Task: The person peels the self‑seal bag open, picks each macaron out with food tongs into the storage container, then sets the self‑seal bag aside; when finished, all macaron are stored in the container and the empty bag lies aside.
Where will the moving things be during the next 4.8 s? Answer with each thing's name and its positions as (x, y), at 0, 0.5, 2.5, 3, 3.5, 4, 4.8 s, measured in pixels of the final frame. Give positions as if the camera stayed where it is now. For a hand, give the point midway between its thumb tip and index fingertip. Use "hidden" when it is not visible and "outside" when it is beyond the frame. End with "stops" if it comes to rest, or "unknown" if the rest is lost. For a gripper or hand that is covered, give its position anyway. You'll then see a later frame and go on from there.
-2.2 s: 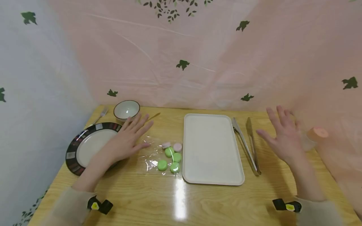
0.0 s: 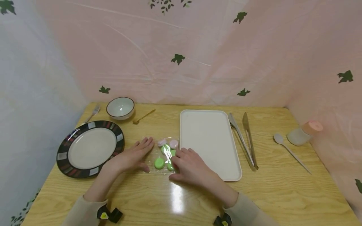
right hand: (174, 174) (173, 173) (175, 171) (174, 169) (178, 169) stops

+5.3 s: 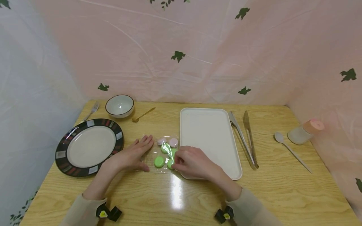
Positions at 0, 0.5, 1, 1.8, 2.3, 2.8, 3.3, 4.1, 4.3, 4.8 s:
right hand: (176, 167) (179, 163) (176, 165) (180, 161) (177, 161) (181, 159) (182, 159) (182, 154) (181, 153) (179, 152)

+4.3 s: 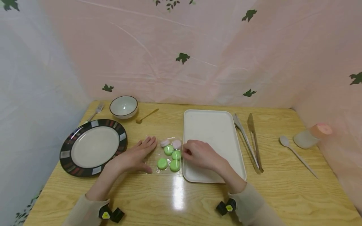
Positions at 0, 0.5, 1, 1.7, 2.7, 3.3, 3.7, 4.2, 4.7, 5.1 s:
right hand: (185, 155) (183, 154) (185, 153) (183, 150) (182, 148) (186, 147) (191, 148) (201, 142) (234, 132) (247, 127)

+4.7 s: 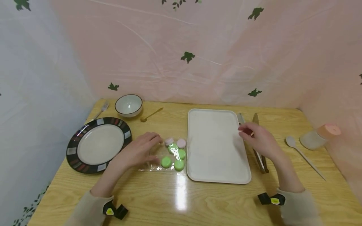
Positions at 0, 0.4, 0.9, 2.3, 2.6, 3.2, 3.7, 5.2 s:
metal food tongs: (255, 143) (255, 143) (255, 143) (255, 143) (255, 143) (255, 142) (256, 142) (263, 132)
right hand: (239, 132) (252, 127) (255, 128) (252, 133) (252, 133) unknown

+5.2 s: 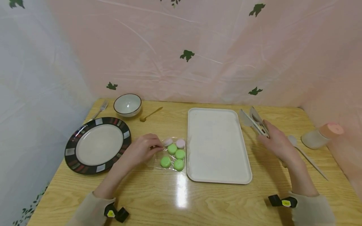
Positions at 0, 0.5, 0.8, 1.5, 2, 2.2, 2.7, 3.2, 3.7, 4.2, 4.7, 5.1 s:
clear self-seal bag of macarons: (166, 154) (166, 154) (164, 153) (161, 151) stops
metal food tongs: (264, 132) (262, 128) (249, 131) (227, 141) (219, 144) (216, 145) (209, 143) (205, 141) (204, 139) (203, 138) (201, 138) (201, 139)
green macaron: (180, 154) (180, 154) (177, 153) (174, 151) (172, 150) stops
left hand: (164, 149) (163, 148) (161, 145) (157, 141) (155, 138) stops
right hand: (262, 125) (255, 124) (242, 130) (219, 143) (210, 148) (209, 150) (204, 151) (201, 148) (200, 147) (200, 146) (197, 147) (197, 147)

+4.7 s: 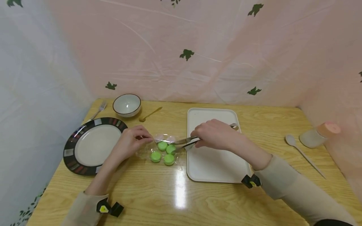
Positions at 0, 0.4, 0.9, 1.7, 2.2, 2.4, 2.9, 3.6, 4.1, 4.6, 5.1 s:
metal food tongs: (201, 137) (201, 139) (201, 140) (206, 136) (226, 128) (234, 123) (236, 119) stops
green macaron: (171, 149) (171, 149) (171, 149) (175, 146) (192, 133) (199, 126) (203, 121) stops
right hand: (198, 147) (197, 147) (196, 147) (202, 145) (219, 136) (225, 130) (227, 125) stops

